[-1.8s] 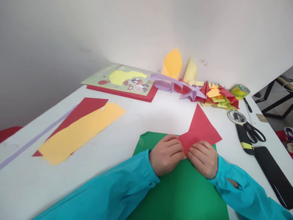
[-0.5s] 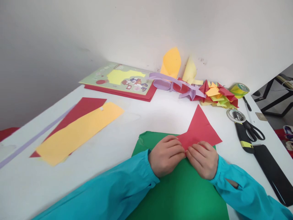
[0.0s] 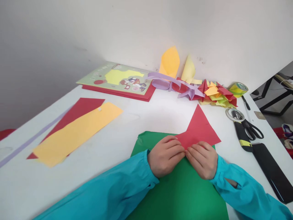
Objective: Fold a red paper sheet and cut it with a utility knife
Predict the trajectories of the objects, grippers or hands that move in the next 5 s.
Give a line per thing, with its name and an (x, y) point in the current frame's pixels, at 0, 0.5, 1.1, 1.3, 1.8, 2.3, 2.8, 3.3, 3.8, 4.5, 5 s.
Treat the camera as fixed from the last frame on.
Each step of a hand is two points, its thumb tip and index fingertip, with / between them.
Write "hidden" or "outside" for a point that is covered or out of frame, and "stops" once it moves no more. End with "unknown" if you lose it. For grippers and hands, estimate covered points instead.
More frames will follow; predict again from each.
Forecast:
left hand: (184, 154)/(187, 156) (185, 155)/(187, 158) (185, 153)/(183, 158) (184, 152)/(184, 155) (185, 154)/(183, 158) (184, 153)/(185, 154) (183, 150)/(174, 156) (186, 152)/(186, 152) (188, 152)/(186, 152) (187, 151)/(186, 146) (186, 145)/(182, 148)
right hand: (190, 156)/(185, 153) (189, 156)/(186, 155) (189, 152)/(194, 156) (191, 153)/(188, 152) (189, 155)/(188, 156) (190, 154)/(190, 156) (190, 152)/(190, 153) (190, 150)/(189, 150) (190, 152)/(186, 153) (192, 147)/(189, 150) (191, 148)/(189, 150)

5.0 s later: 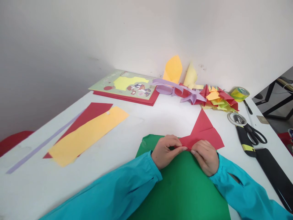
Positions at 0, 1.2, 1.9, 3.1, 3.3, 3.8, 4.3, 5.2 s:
red paper sheet with a pointed corner: (199, 134) (201, 136) (198, 137) (193, 138) (190, 138) (188, 139) (187, 139) (185, 138)
left hand: (188, 147)/(184, 151) (185, 150)/(179, 150) (185, 149)/(183, 151) (186, 154)/(190, 154) (186, 153)/(188, 154) (187, 156)/(189, 157) (184, 153)/(186, 154) (185, 153)/(187, 154)

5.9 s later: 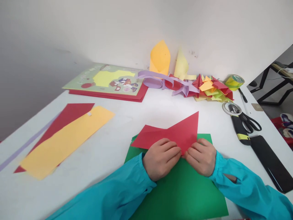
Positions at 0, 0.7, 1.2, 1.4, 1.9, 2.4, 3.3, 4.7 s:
red paper sheet with a pointed corner: (174, 134) (171, 133) (169, 132) (168, 131) (175, 128) (185, 119) (197, 126) (182, 123)
left hand: (181, 155)/(184, 155) (179, 154)/(182, 154) (178, 151)/(181, 151) (181, 153)/(185, 153) (172, 142)/(177, 141) (151, 126)/(158, 126) (171, 142)/(175, 142) (166, 136)/(170, 137)
right hand: (183, 154)/(189, 159) (183, 155)/(195, 158) (187, 150)/(189, 153) (186, 151)/(189, 155) (198, 144)/(193, 143) (211, 131)/(205, 127) (193, 138)/(190, 138) (197, 134)/(195, 131)

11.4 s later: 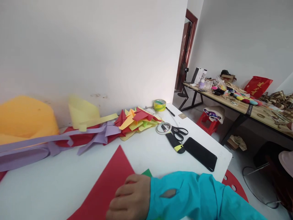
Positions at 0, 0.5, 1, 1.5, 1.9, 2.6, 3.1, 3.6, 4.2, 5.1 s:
red paper sheet with a pointed corner: (110, 180) (106, 192) (114, 179) (90, 207) (87, 211) (98, 196) (104, 187) (99, 187) outside outside
right hand: outside/(113, 209) (121, 199)/(118, 199) (128, 186)/(122, 189) (108, 219)/outside (109, 219)/outside (122, 197)/(116, 200) (128, 186)/(123, 191) (128, 183)/(125, 186) outside outside

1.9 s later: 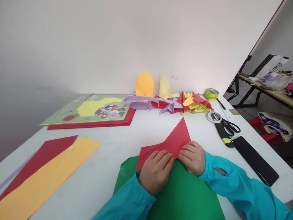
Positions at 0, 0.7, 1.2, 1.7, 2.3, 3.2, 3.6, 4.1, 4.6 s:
red paper sheet with a pointed corner: (169, 145) (174, 141) (177, 138) (175, 136) (164, 148) (163, 149) (169, 145) (176, 136) (177, 135)
left hand: (171, 161)/(177, 159) (164, 156)/(169, 156) (146, 150)/(152, 151) (144, 147)/(147, 148) (172, 164)/(176, 163) (174, 165)/(179, 163) (168, 160)/(172, 160) (151, 151)/(156, 151) (150, 150)/(153, 149)
right hand: (180, 159)/(177, 158) (186, 151)/(182, 150) (189, 146)/(185, 147) (189, 144)/(187, 145) (177, 163)/(175, 164) (180, 163)/(176, 162) (187, 155)/(182, 154) (196, 141)/(190, 140) (195, 144)/(189, 142)

